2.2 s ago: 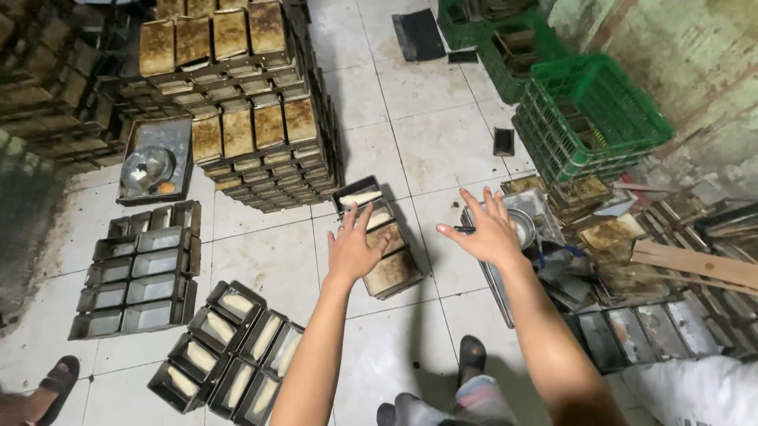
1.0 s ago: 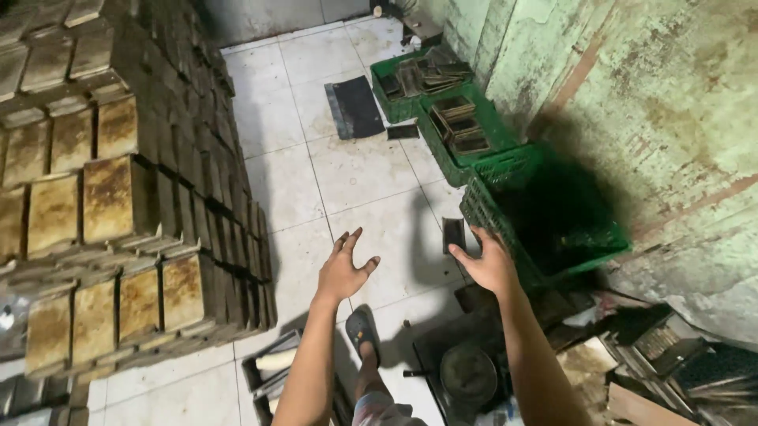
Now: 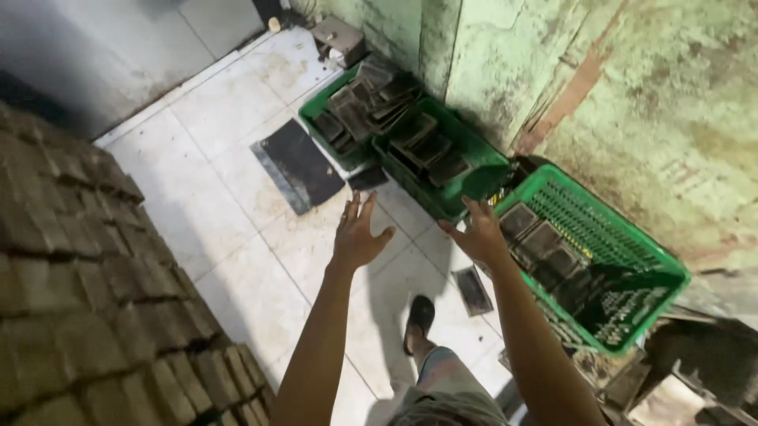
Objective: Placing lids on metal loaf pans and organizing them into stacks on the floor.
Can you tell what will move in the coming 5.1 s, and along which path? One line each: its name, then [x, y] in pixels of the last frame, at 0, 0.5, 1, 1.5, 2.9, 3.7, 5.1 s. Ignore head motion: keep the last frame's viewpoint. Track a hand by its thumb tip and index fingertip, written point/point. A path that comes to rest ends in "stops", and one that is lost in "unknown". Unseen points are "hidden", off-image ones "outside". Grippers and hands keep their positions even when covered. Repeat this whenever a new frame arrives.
stack of dark metal pan lids: hidden hidden hidden [457, 152] [471, 198] [462, 199] [485, 189]
left hand: [395, 230]/[376, 193] [432, 173]/[428, 139] [453, 149]/[455, 121] [465, 133]/[466, 110] [459, 143]/[462, 122] [450, 142]/[453, 123] [473, 134]/[483, 114]
right hand: [445, 227]/[465, 197] [475, 178]/[506, 164] [486, 160]/[512, 147] [483, 144]/[504, 129] [482, 203]/[497, 190] [471, 207]/[486, 199] [483, 201]/[495, 179]

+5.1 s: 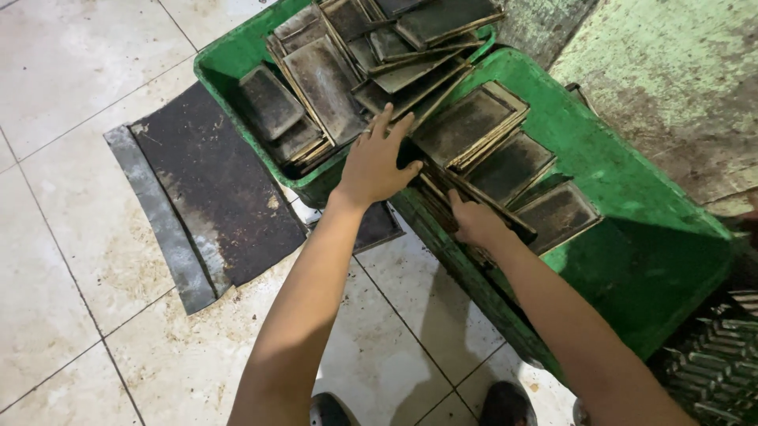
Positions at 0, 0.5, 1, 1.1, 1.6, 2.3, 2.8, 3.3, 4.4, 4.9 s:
stack of dark metal pan lids: [456, 219] [463, 208] [474, 189] [492, 167] [491, 95] [396, 133] [392, 133] [347, 132] [361, 128] [385, 131]
stack of dark metal pan lids: [491, 204] [491, 204] [491, 204] [491, 204] [491, 204] [491, 204] [455, 218] [438, 198] [432, 75] [388, 80]
left hand: [417, 164]/[408, 117] [334, 81]/[371, 73] [316, 94]/[359, 79] [317, 94]/[360, 80] [324, 103]/[376, 93] [360, 120]/[376, 123] [348, 125]/[367, 122] [311, 130]/[338, 125] [324, 122]/[351, 116] [330, 106]/[343, 122]
right hand: [460, 234]/[453, 190] [462, 222]/[456, 185] [494, 199]/[497, 171] [511, 181]/[517, 159] [532, 108]/[537, 112] [476, 98]/[474, 107] [463, 235]/[470, 210] [448, 216]/[450, 190] [490, 89]/[500, 68] [397, 93]/[393, 101]

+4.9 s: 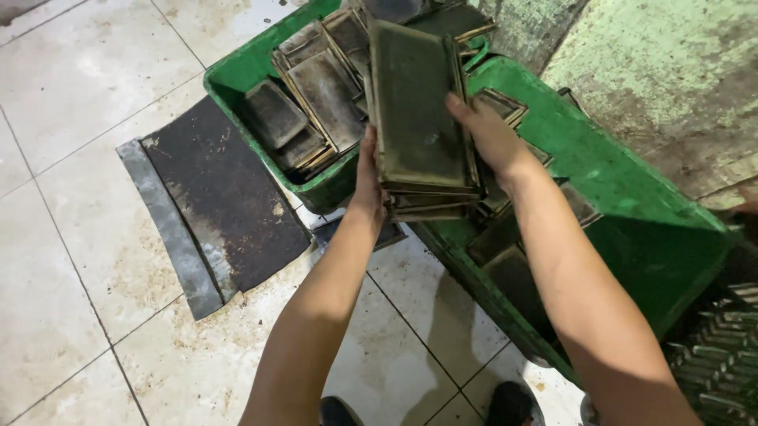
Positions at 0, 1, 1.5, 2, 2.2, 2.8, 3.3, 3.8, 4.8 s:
stack of dark metal pan lids: [423, 136] [394, 145] [391, 148] [356, 145] [345, 138] [341, 123] [327, 141] [287, 219] outside
stack of stained metal pan lids: [500, 111] [511, 123] [507, 116] [484, 109] [478, 95] [442, 114] [425, 106] [372, 160] outside
left hand: [368, 108]/[381, 120] [341, 173]/[362, 152] [324, 176]/[357, 166] [339, 210]/[307, 161] [303, 182]/[314, 157] [284, 150]/[320, 143] [277, 166]/[307, 160] [223, 258]/[251, 232] outside
right hand: [438, 97]/[434, 103] [501, 124]/[511, 144] [493, 123]/[505, 138] [488, 119]/[482, 124] [497, 109]/[487, 111] [474, 123]/[463, 120] [453, 110]/[446, 114] [427, 141]/[409, 154] outside

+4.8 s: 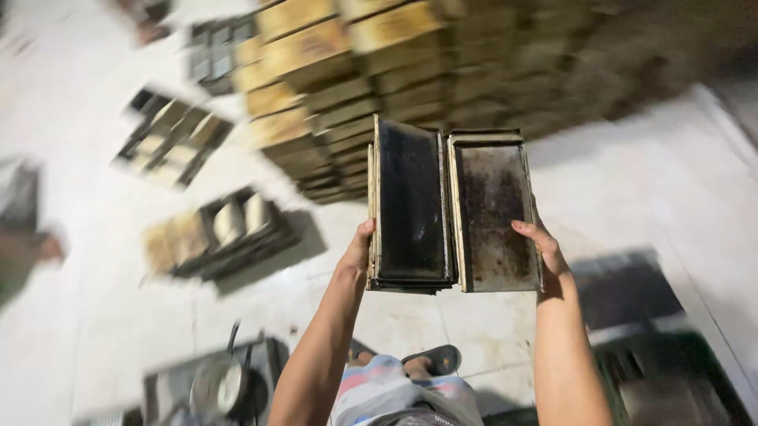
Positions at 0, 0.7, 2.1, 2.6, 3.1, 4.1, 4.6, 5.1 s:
stack of dark metal pan lids: [410, 211] [152, 320] [64, 227] [82, 188] [140, 151] [179, 194] [267, 207] [263, 195]
stack of stained metal pan lids: [495, 213] [106, 313] outside outside [88, 121] [203, 201] [279, 215] [281, 207]
left hand: [369, 223]/[389, 227] [111, 380]/[145, 350] [15, 272]/[42, 254] [27, 213]/[58, 207] [93, 151]/[114, 159] [148, 181]/[156, 189] [245, 202]/[255, 208] [251, 184]/[256, 181]
right hand: [526, 228]/[513, 220] [142, 296]/[135, 263] outside [15, 135]/[61, 115] [101, 130]/[143, 117] [202, 209]/[222, 212] [279, 226]/[290, 226] [280, 212]/[297, 211]

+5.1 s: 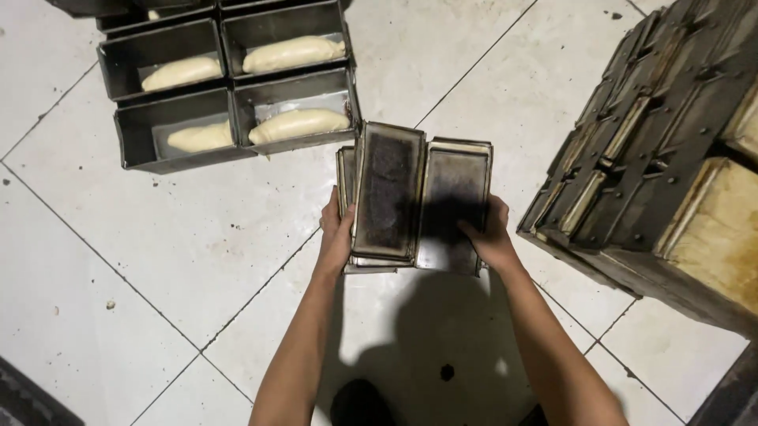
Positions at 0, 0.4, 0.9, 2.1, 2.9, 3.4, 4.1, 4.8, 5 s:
stack of stained metal pan lids: [455, 206] [450, 201] [437, 206] stops
browned metal loaf pan lid: [388, 193] [385, 189] [386, 176] [538, 91] outside outside outside outside outside
left hand: [354, 203]/[337, 187] [359, 206]/[348, 193] [359, 191]/[353, 173] [486, 207]/[481, 33] [744, 44]/outside [615, 4]/outside outside outside outside
right hand: [457, 219]/[482, 191] [440, 212]/[472, 176] [409, 192]/[421, 171] [678, 29]/outside outside outside outside outside outside

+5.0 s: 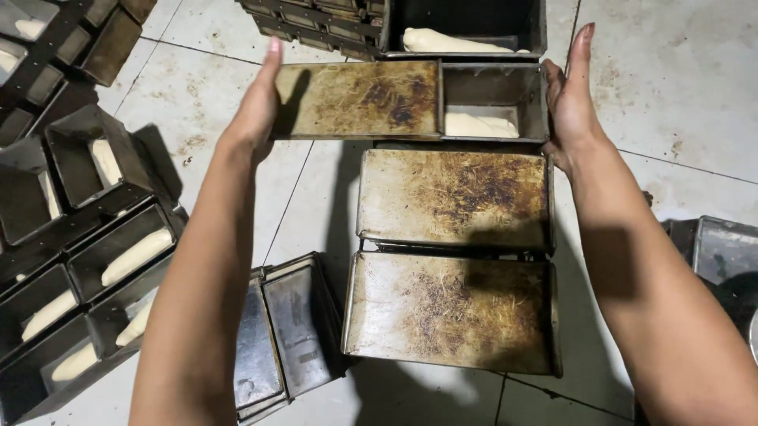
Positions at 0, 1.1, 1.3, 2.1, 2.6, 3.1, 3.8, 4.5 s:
browned metal loaf pan lid: [355, 101] [477, 80] stops
browned metal loaf pan lid: hidden [234, 338] [234, 338] [163, 333] [187, 158] [422, 74] [319, 11] [339, 13]
left hand: [281, 43]/[284, 52] [168, 220]/[145, 201] [154, 301]/[132, 291] [153, 334]/[153, 322] [249, 258]/[123, 163] [396, 173]/[357, 15] [296, 69]/outside [307, 56]/outside
right hand: [584, 38]/[541, 54] [201, 247]/[192, 195] [199, 314]/[193, 273] [168, 299]/[206, 261] [201, 123]/[179, 113] [424, 66]/[390, 51] [465, 42]/outside [471, 71]/outside

